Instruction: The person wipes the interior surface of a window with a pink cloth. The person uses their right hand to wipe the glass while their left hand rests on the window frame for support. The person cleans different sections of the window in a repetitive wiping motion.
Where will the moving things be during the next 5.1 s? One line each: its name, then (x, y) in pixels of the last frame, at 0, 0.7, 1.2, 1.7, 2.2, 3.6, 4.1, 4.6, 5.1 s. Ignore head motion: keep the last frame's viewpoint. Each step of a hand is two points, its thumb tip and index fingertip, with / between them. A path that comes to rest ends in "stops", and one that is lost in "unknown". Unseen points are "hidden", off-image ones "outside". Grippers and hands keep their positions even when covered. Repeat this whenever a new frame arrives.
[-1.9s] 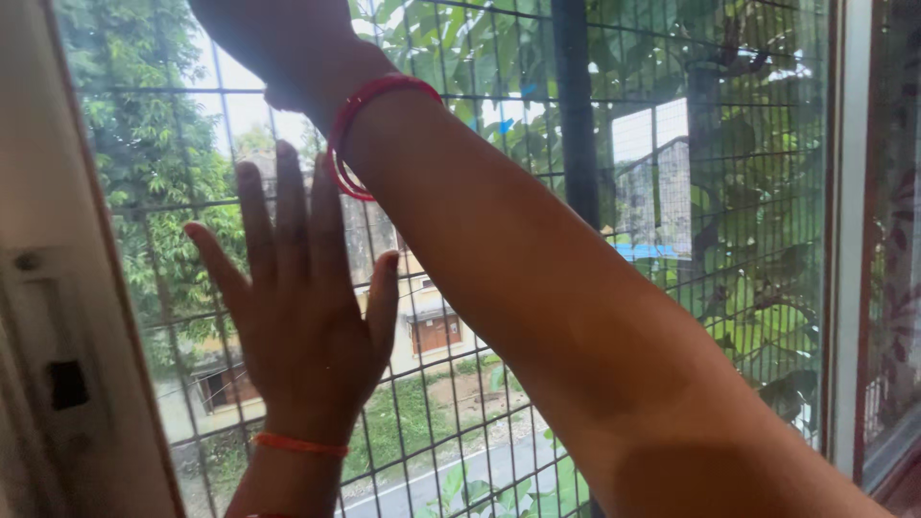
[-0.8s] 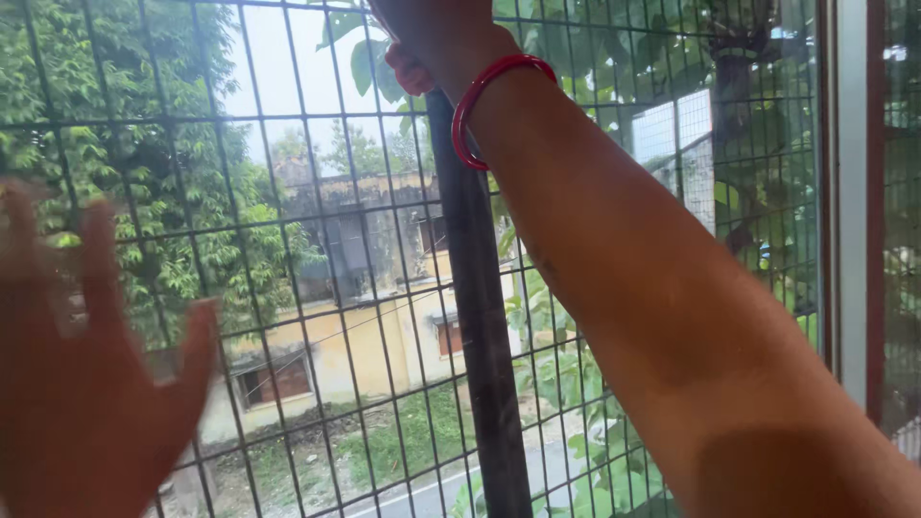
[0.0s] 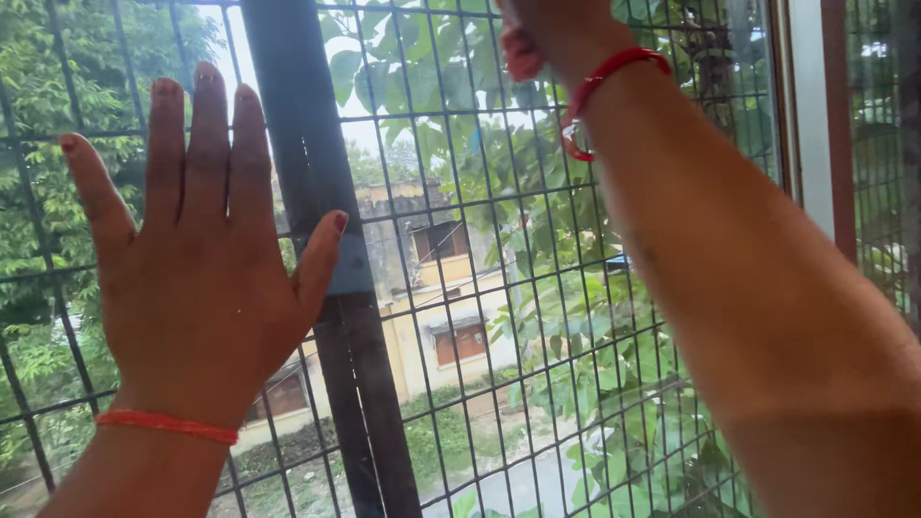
pink cloth: (518, 52) (717, 84) (653, 72) (355, 85) (455, 271) (307, 307) (234, 479) (147, 31) (93, 233)
left hand: (332, 210)/(237, 96) (324, 212)/(226, 95) (386, 207)/(298, 92) (394, 216)/(310, 89) (391, 215)/(299, 91) unknown
right hand: (531, 11)/(538, 40) (736, 36)/(724, 23) (657, 58)/(642, 30) (382, 156)/(338, 97) (480, 312)/(438, 284) (337, 373)/(293, 337) outside/(252, 493) (177, 80)/(128, 55) (153, 319)/(41, 270)

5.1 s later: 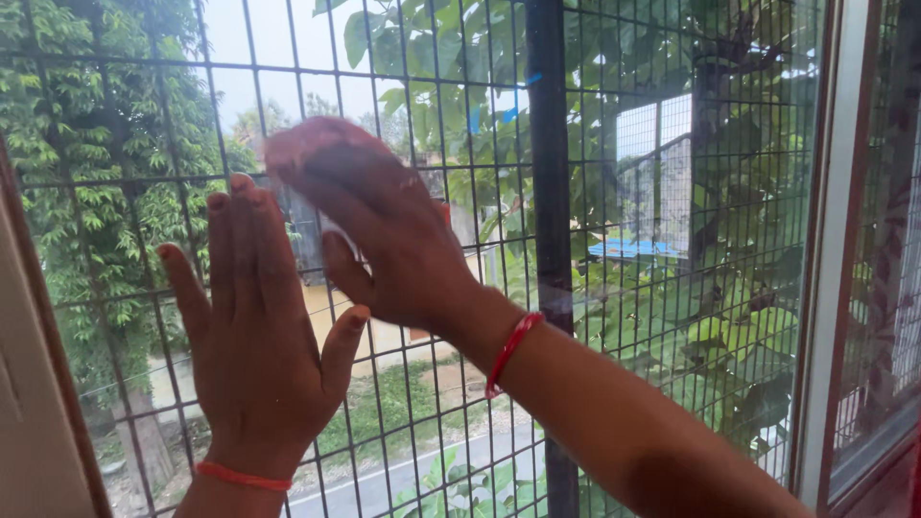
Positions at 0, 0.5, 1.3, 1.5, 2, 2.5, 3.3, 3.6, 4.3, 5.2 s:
pink cloth: (317, 147) (287, 381) outside outside (99, 374) (319, 455) (523, 53) (491, 164) (489, 449) (675, 131)
left hand: (365, 297)/(257, 196) (233, 356)/(127, 269) (180, 424)/(55, 323) (164, 430)/(17, 326) (129, 464)/outside (272, 401)/(190, 327) (437, 406)/(395, 338) (437, 388)/(393, 324) (460, 370)/(406, 310) (559, 320)/(529, 255)
right hand: (336, 225)/(292, 169) (291, 445)/(238, 432) (59, 8)/outside (47, 104)/outside (116, 468)/(70, 423) (325, 510)/(287, 503) (536, 126)/(509, 71) (516, 230)/(476, 193) (505, 484)/(482, 485) (666, 174)/(663, 120)

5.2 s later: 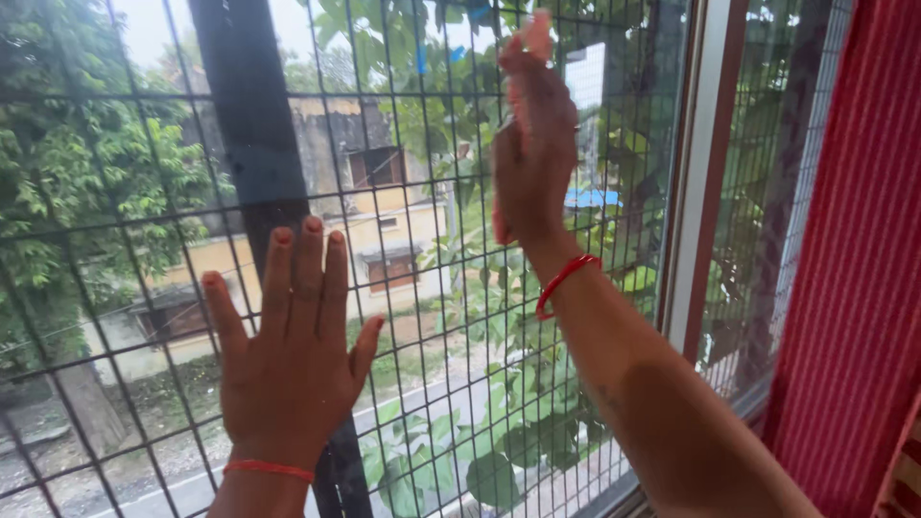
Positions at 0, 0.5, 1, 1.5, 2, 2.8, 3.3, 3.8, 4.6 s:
pink cloth: (524, 72) (364, 212) (553, 109) (666, 219) (567, 251) (184, 353) outside outside (261, 412)
left hand: (378, 313)/(334, 236) (369, 309)/(328, 239) (365, 311)/(327, 234) (379, 309)/(337, 231) (391, 340)/(329, 250) outside outside outside outside
right hand: (522, 128)/(504, 56) (385, 273)/(335, 237) (572, 154)/(540, 111) (657, 236)/(666, 193) (553, 285)/(553, 243) (186, 441)/(133, 397) outside outside (255, 463)/(225, 405)

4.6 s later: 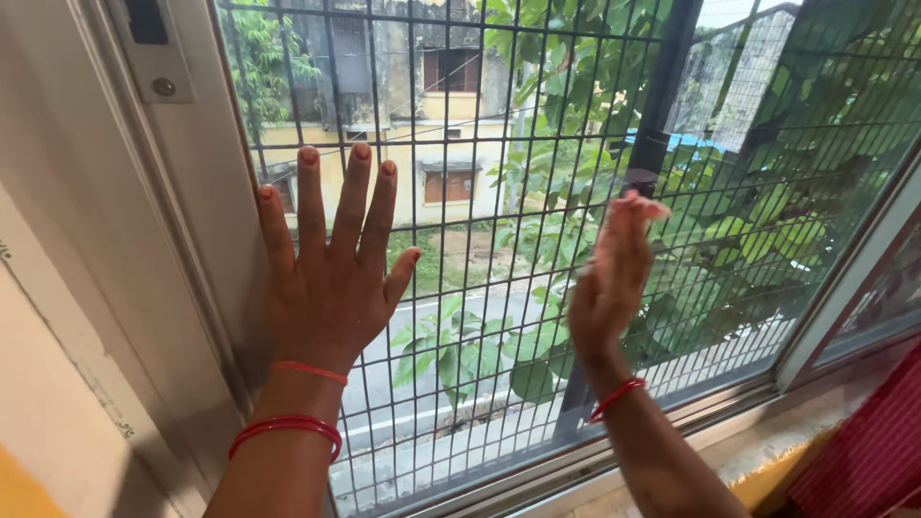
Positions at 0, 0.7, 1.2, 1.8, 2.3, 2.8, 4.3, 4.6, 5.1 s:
pink cloth: (630, 219) (364, 401) (264, 36) (353, 308) (543, 348) (796, 7) (655, 249) outside (770, 147)
left hand: (417, 247)/(389, 164) (423, 258)/(390, 172) (421, 288)/(326, 203) (421, 326)/(317, 258) (485, 262)/(439, 216) (560, 239)/(534, 195) (657, 205)/(657, 146) (678, 186)/(683, 128) (681, 185)/(688, 126)
right hand: (603, 257)/(610, 208) (398, 414)/(372, 410) (372, 118)/(290, 62) (388, 356)/(363, 333) (564, 351)/(540, 348) (790, 7)/outside (672, 270)/(656, 256) (818, 78)/(793, 29) (750, 191)/(758, 148)

